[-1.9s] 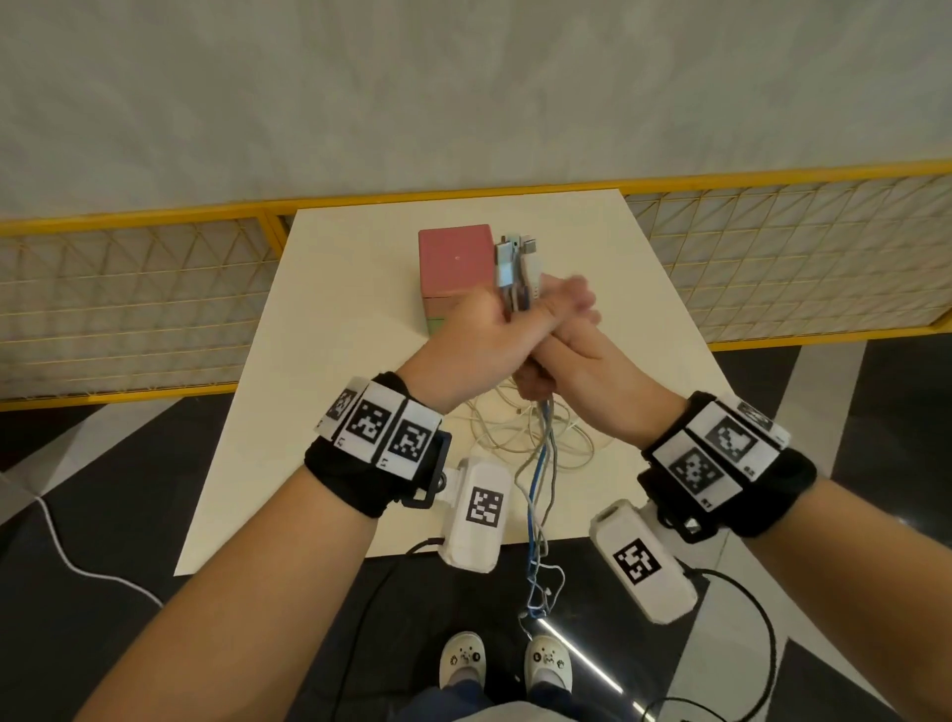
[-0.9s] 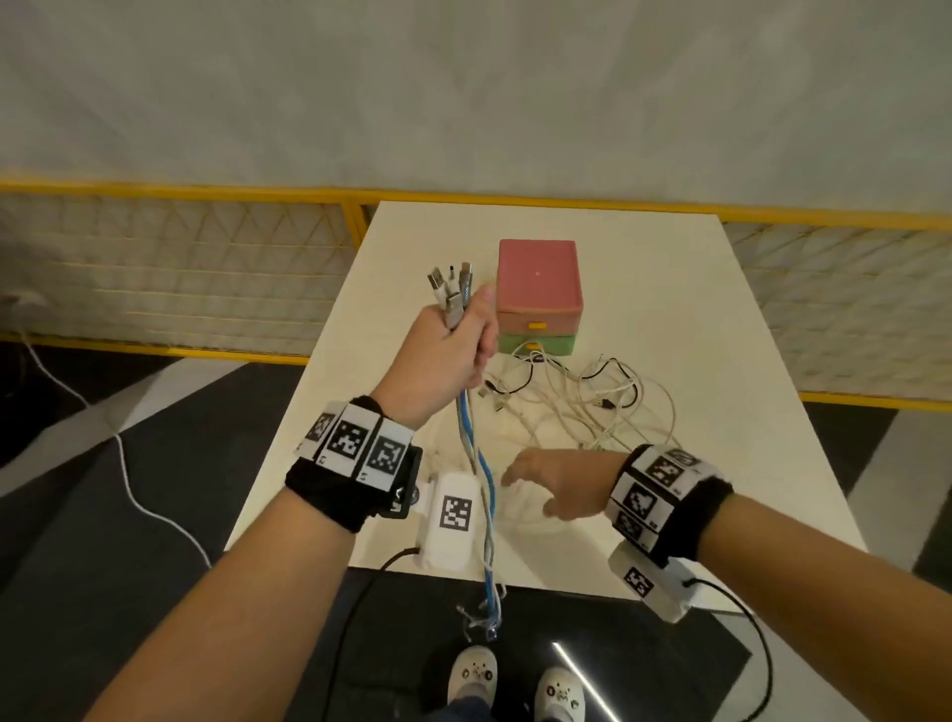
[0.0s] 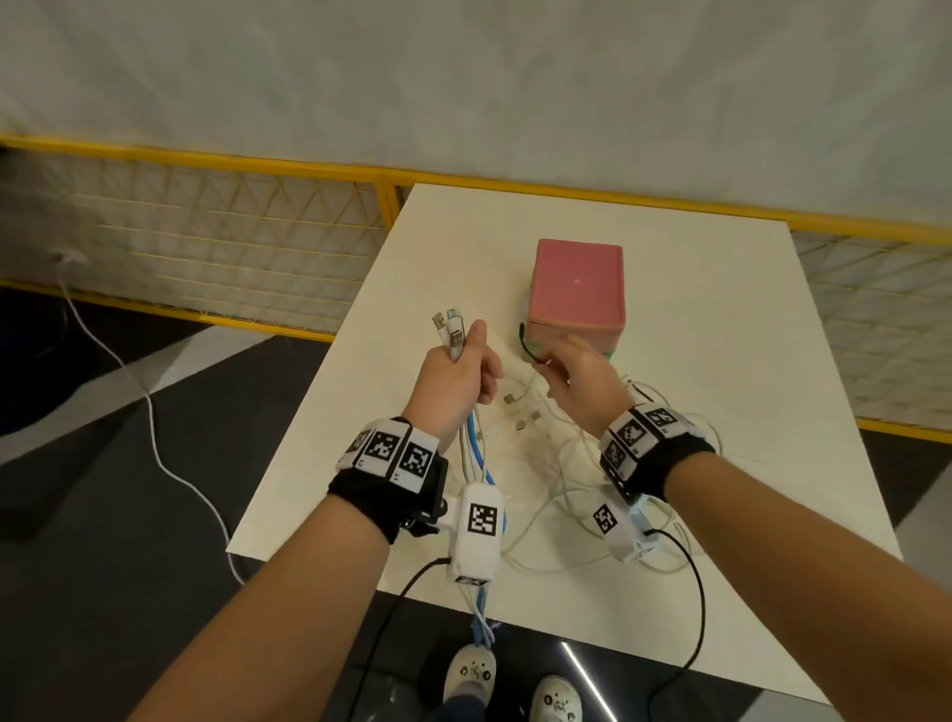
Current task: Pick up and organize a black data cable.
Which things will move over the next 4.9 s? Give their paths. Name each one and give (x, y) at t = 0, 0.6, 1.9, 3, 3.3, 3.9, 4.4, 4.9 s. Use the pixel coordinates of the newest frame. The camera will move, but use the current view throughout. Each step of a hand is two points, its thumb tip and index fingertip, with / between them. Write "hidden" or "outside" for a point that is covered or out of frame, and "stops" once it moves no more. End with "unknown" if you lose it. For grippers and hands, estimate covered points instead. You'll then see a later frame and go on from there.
bundle of data cables: (473, 444) (536, 441) (494, 435) (485, 442) (463, 458) (595, 546) (636, 499) (593, 476)
short black data cable: (527, 347) (573, 354) (619, 337) (609, 327) (587, 381) (610, 547) (633, 494) (595, 466)
left hand: (480, 323)/(500, 373) (570, 308)/(577, 346) (597, 277)/(601, 315) (595, 280)/(601, 323) (582, 333)/(602, 381) (729, 331)/(746, 412) (743, 260)/(687, 445) (702, 244)/(699, 416)
right hand: (540, 364)/(537, 363) (581, 376)/(570, 375) (633, 304)/(620, 322) (571, 380)/(578, 335) (598, 362)/(606, 289) (594, 428)/(566, 437) (604, 493)/(616, 497) (553, 591)/(568, 466)

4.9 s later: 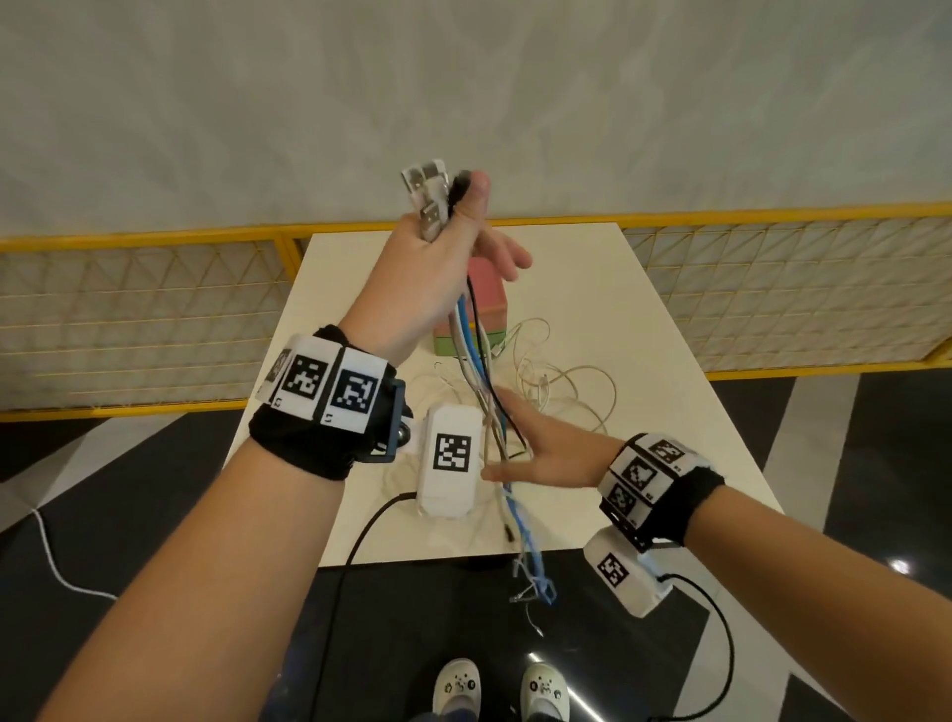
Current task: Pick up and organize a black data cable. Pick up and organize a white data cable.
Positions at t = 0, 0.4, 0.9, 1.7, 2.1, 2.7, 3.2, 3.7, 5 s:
bundle of data cables: (476, 357) (443, 371) (355, 407) (368, 418) (417, 422) (432, 379) (378, 343) (422, 372) (436, 390)
short black data cable: (485, 369) (447, 364) (366, 415) (373, 419) (424, 422) (443, 366) (383, 335) (425, 355) (507, 255)
white data cable: hidden hidden (464, 427) (445, 388) (453, 390) (469, 351) (478, 315) (527, 247) (548, 260)
left hand: (477, 173)/(509, 274) (460, 226)/(482, 308) (382, 277)/(401, 329) (393, 303)/(417, 334) (469, 326)/(469, 369) (434, 243)/(451, 272) (395, 176)/(425, 246) (473, 244)/(495, 261) (491, 231)/(512, 233)
right hand: (477, 470)/(472, 388) (437, 387)/(439, 406) (488, 493)/(448, 460) (446, 412)/(434, 415) (470, 325)/(477, 308) (473, 357)/(478, 384) (520, 313)/(533, 339) (532, 253)/(537, 278) (535, 244)/(543, 271)

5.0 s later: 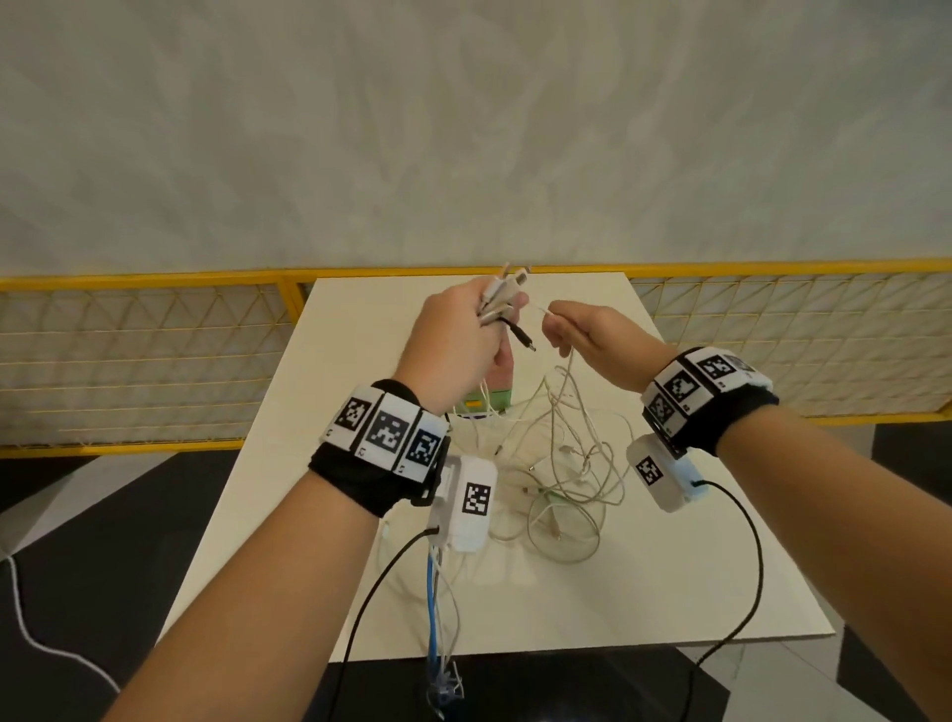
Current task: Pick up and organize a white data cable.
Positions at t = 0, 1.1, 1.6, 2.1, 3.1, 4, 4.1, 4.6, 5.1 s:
bundle of data cables: (437, 484) (428, 463) (463, 494) (560, 571) (596, 595) (605, 590) (606, 591) (586, 580) (574, 554)
short black data cable: (519, 335) (446, 434) (480, 480) (555, 600) (576, 465) (573, 624) (572, 625) (574, 604) (593, 565)
white data cable: (562, 335) (573, 180) (627, 608) (572, 582) (610, 626) (628, 637) (627, 638) (602, 631) (591, 612)
left hand: (502, 307)/(525, 314) (490, 287)/(503, 312) (520, 322)/(536, 361) (635, 388)/(663, 477) (589, 411)/(614, 397) (599, 393)/(615, 390) (599, 390)/(616, 387) (617, 380)/(586, 417) (618, 444)/(607, 378)
right hand: (548, 316)/(556, 344) (657, 241)/(626, 240) (602, 600)/(620, 598) (554, 501)/(538, 509) (559, 468)/(560, 509) (572, 447)/(577, 491) (574, 451)/(577, 493) (553, 464)/(543, 490) (543, 472)/(552, 485)

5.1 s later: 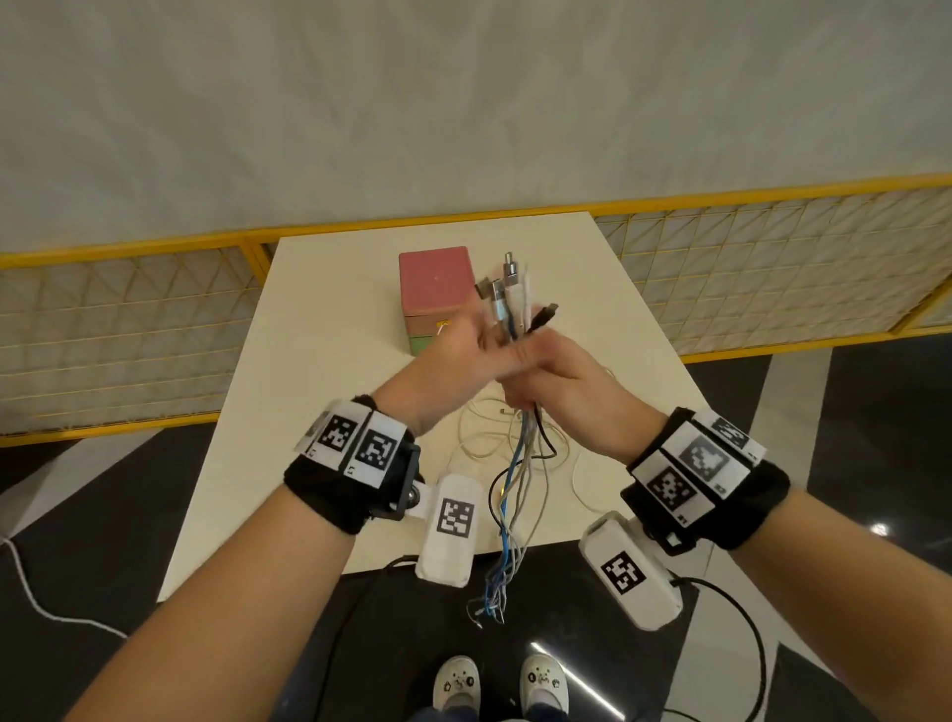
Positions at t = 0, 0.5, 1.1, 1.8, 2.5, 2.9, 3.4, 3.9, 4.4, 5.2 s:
bundle of data cables: (525, 432) (512, 442) (428, 380) (328, 456) (377, 451) (408, 413) (363, 353) (400, 400) (368, 363) (397, 385)
short black data cable: (541, 439) (504, 457) (429, 380) (314, 480) (385, 450) (422, 407) (372, 320) (409, 376) (386, 336) (441, 253)
white data cable: hidden hidden hidden (399, 499) (409, 407) (441, 399) (439, 336) (485, 289) (446, 270) (482, 258)
left hand: (554, 327)/(549, 279) (505, 293)/(514, 369) (366, 171)/(364, 252) (337, 347)/(331, 394) (377, 345)/(406, 361) (412, 298)/(444, 302) (286, 186)/(283, 254) (457, 289)/(464, 316) (355, 188)/(372, 209) (426, 259)/(451, 254)
right hand: (496, 368)/(503, 376) (480, 375)/(486, 408) (476, 482)/(480, 485) (419, 510)/(411, 501) (423, 424)/(414, 415) (447, 417)/(451, 436) (525, 375)/(531, 399) (485, 287)/(487, 304) (503, 335)/(509, 353) (487, 261)/(488, 276)

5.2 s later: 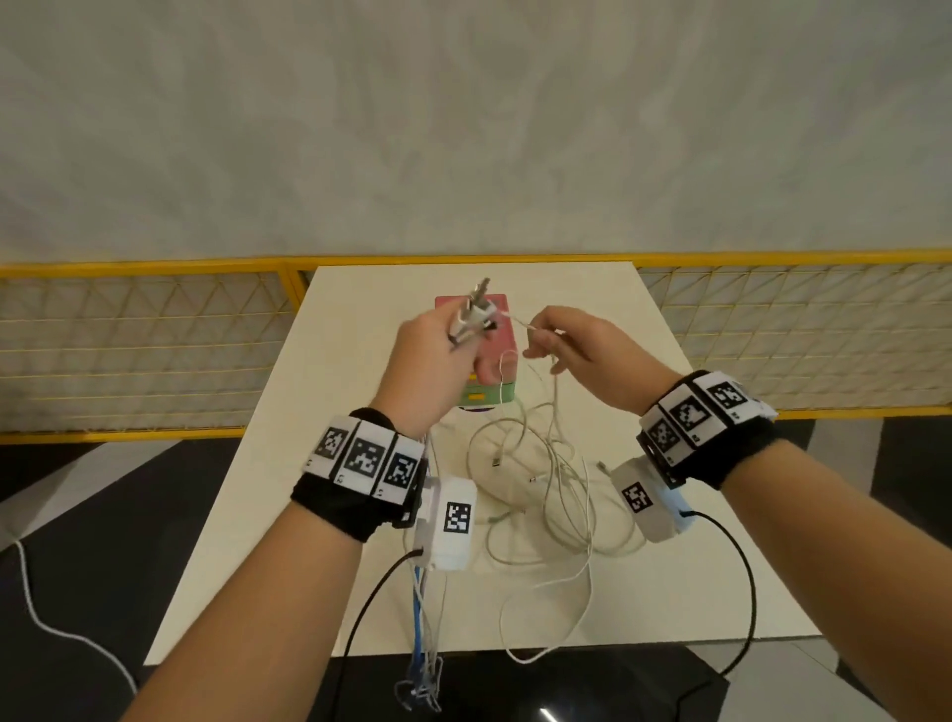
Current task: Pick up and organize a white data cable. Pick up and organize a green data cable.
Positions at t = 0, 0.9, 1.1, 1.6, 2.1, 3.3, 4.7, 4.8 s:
bundle of data cables: (428, 469) (389, 449) (382, 466) (412, 565) (509, 623) (468, 506) (426, 522) (440, 516)
short black data cable: (489, 325) (404, 411) (409, 457) (440, 547) (488, 639) (472, 497) (451, 511) (464, 499)
white data cable: (533, 330) (504, 317) (487, 488) (480, 540) (522, 644) hidden hidden hidden
pale green data cable: (521, 558) (521, 558) (521, 558) (521, 558) (521, 558) (521, 558) (528, 437) (521, 438)
left hand: (472, 328)/(501, 329) (435, 271)/(464, 308) (430, 286)/(462, 333) (484, 389)/(508, 459) (546, 428)/(526, 363) (469, 323)/(458, 419) (461, 363)/(486, 375) (486, 362)/(501, 372)
right hand: (537, 332)/(536, 346) (515, 318)/(510, 321) (508, 512)/(502, 504) (505, 520)/(490, 498) (458, 492)/(468, 544) (460, 516)/(458, 518) (547, 390)/(533, 387) (536, 373)/(520, 374)

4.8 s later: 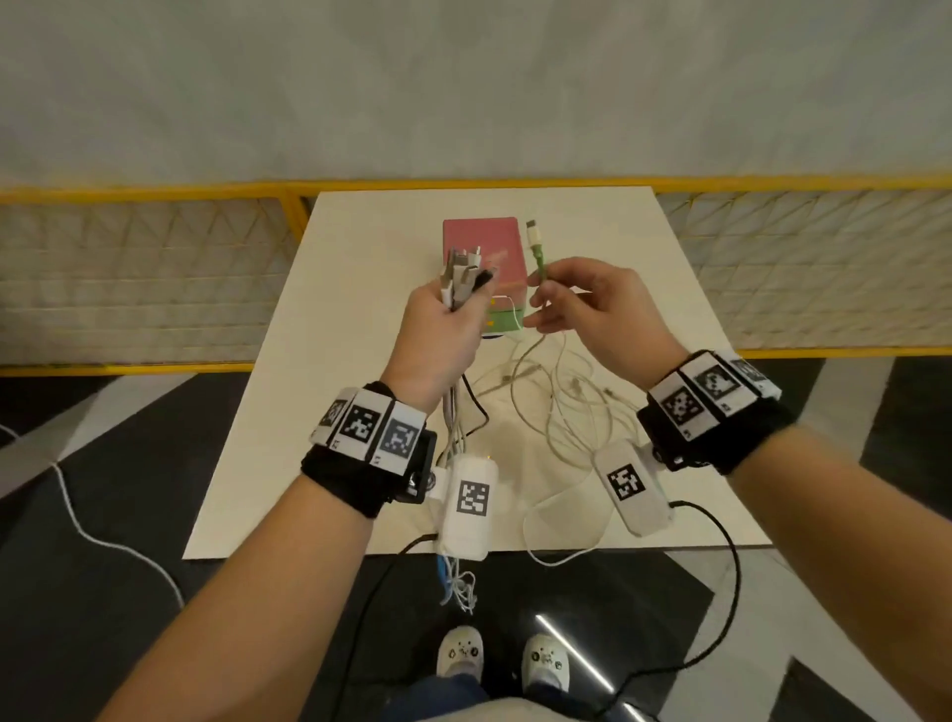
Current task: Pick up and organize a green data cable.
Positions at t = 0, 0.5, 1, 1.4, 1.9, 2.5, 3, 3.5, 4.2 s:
bundle of data cables: (452, 420) (482, 384) (418, 324) (444, 354) (423, 362) (440, 360) (419, 362) (434, 353) (439, 425)
short black data cable: (476, 405) (507, 364) (458, 313) (463, 335) (437, 321) (458, 316) (438, 314) (457, 327) (460, 391)
pale green data cable: (533, 350) (528, 299) (512, 292) (533, 279) (528, 198) (534, 209) (532, 178) (557, 163) (533, 321)
left hand: (499, 269)/(514, 280) (520, 230)/(533, 246) (442, 127)/(441, 143) (532, 183)/(527, 199) (466, 161)/(457, 155) (498, 161)/(500, 185) (426, 138)/(417, 109) (519, 181)/(512, 193) (483, 218)/(476, 238)
right hand: (549, 284)/(533, 284) (517, 297)/(507, 295) (559, 327)/(553, 343) (531, 198)/(516, 185) (572, 239)/(561, 260) (550, 236)/(545, 245) (563, 211)/(549, 204) (600, 153)/(607, 161) (583, 430)/(535, 404)

